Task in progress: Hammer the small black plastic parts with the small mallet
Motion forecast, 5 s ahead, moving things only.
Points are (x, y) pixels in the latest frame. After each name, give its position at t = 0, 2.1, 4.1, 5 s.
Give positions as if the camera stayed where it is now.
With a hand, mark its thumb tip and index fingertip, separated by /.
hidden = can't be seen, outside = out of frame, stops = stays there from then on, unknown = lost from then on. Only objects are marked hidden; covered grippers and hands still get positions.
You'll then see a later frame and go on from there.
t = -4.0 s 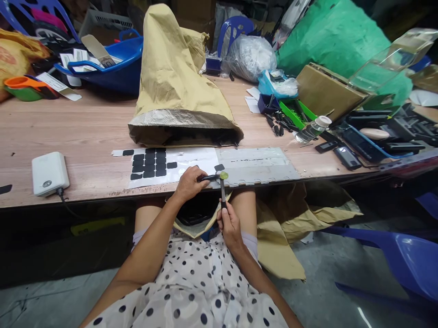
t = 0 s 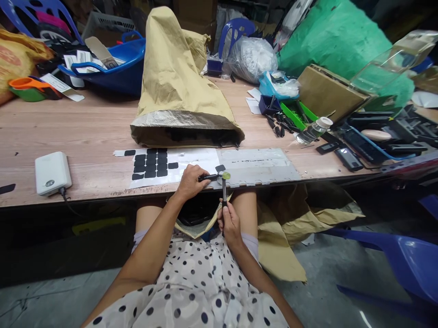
small mallet with yellow tip: (224, 193) (231, 196) (226, 193) (235, 194)
slim black plastic part: hidden hidden (209, 177) (203, 202)
left hand: (208, 180)/(209, 177) (169, 143)/(165, 145) (206, 182)/(207, 178) (202, 203)/(202, 201)
right hand: (224, 205)/(219, 200) (230, 201)/(221, 200) (224, 205)/(220, 199) (232, 200)/(222, 199)

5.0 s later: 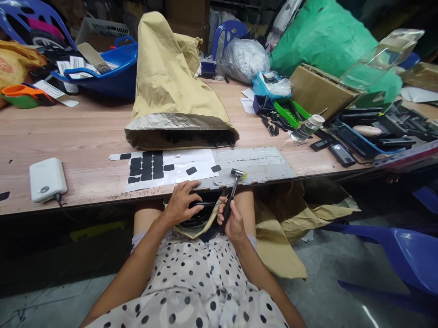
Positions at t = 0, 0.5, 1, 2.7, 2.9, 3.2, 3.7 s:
small mallet with yellow tip: (232, 194) (231, 194) (231, 194) (216, 194) (216, 194) (217, 195) (228, 191)
left hand: (200, 204)/(200, 202) (192, 172)/(192, 169) (180, 145)/(176, 145) (203, 180)/(205, 178) stops
right hand: (230, 199)/(220, 199) (230, 199)/(220, 200) (229, 200)/(219, 200) (217, 210)/(217, 199) (215, 209)/(216, 199) (217, 209)/(217, 198) (227, 203)/(223, 195)

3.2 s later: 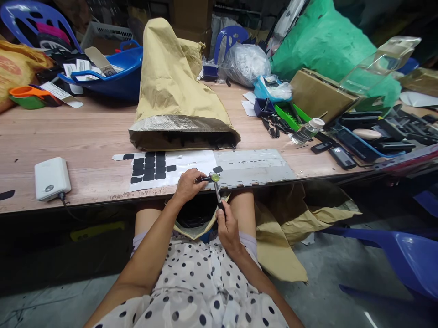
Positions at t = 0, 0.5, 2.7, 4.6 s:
small mallet with yellow tip: (218, 196) (229, 192) (233, 194) (235, 188)
slim black plastic part: hidden hidden (177, 145) (207, 181)
left hand: (204, 181)/(206, 179) (205, 182)/(206, 179) (183, 147)/(182, 148) (205, 183)/(206, 180)
right hand: (218, 210)/(218, 199) (228, 204)/(224, 196) (231, 200)/(223, 198) (231, 203)/(232, 191)

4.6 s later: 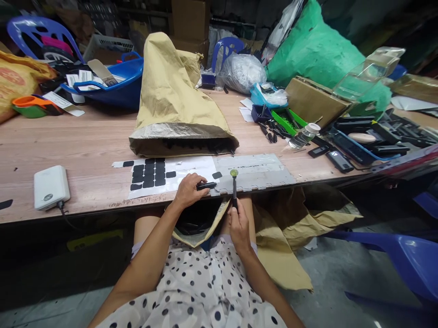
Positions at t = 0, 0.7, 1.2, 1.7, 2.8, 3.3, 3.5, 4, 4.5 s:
small mallet with yellow tip: (235, 192) (234, 196) (235, 196) (233, 196) (228, 202) (215, 208) (219, 206) (234, 201) (235, 208)
slim black plastic part: (207, 186) (193, 218) hidden hidden hidden hidden hidden hidden hidden
slim black plastic part: hidden hidden hidden hidden (209, 188) (206, 189) (206, 190) (209, 191) (210, 200)
left hand: (205, 188)/(205, 185) (191, 218)/(192, 217) (175, 157)/(173, 158) (171, 144)/(172, 148) (204, 192)/(206, 189) (204, 192)/(206, 192) (204, 193)/(206, 192) (206, 194)/(206, 191) (207, 202)/(207, 200)
right hand: (231, 209)/(231, 196) (228, 209)/(234, 192) (228, 210)/(234, 193) (228, 211)/(233, 194) (226, 215)/(222, 206) (217, 222)/(215, 211) unknown

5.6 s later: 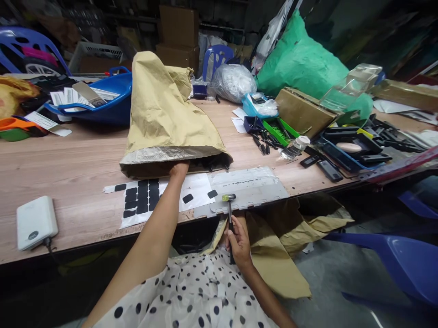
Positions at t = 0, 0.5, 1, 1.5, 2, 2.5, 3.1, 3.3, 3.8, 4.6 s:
small mallet with yellow tip: (230, 220) (231, 221) (231, 217) (217, 222) (217, 221) (238, 213) (235, 207) stops
slim black plastic part: hidden (201, 197) (204, 205) (203, 205) (203, 205) (206, 206) (199, 235) hidden hidden hidden
right hand: (228, 230)/(229, 214) (228, 229)/(227, 217) (230, 227)/(228, 217) (219, 233)/(215, 216) (220, 233)/(218, 217) (238, 221)/(236, 207) (234, 218)/(234, 203) stops

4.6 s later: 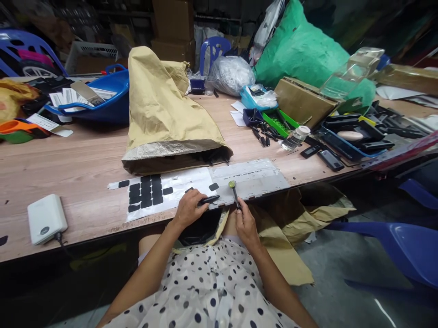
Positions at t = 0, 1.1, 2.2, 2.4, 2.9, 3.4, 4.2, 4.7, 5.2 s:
small mallet with yellow tip: (237, 200) (223, 213) (238, 199) (238, 199) (237, 199) (236, 200) (237, 200) (221, 215) (223, 213)
slim black plastic part: (209, 200) (206, 198) (208, 227) hidden hidden hidden hidden hidden hidden
left hand: (206, 202)/(207, 200) (205, 201)/(208, 198) (202, 229)/(204, 225) (189, 232)/(191, 229) (195, 174)/(195, 169) unknown
right hand: (238, 210)/(235, 196) (223, 221)/(220, 204) (239, 208)/(235, 193) (238, 207)/(235, 192) (238, 206)/(234, 191) (238, 206)/(233, 192) (235, 206)/(235, 192) (221, 223)/(217, 205) (222, 222)/(219, 204)

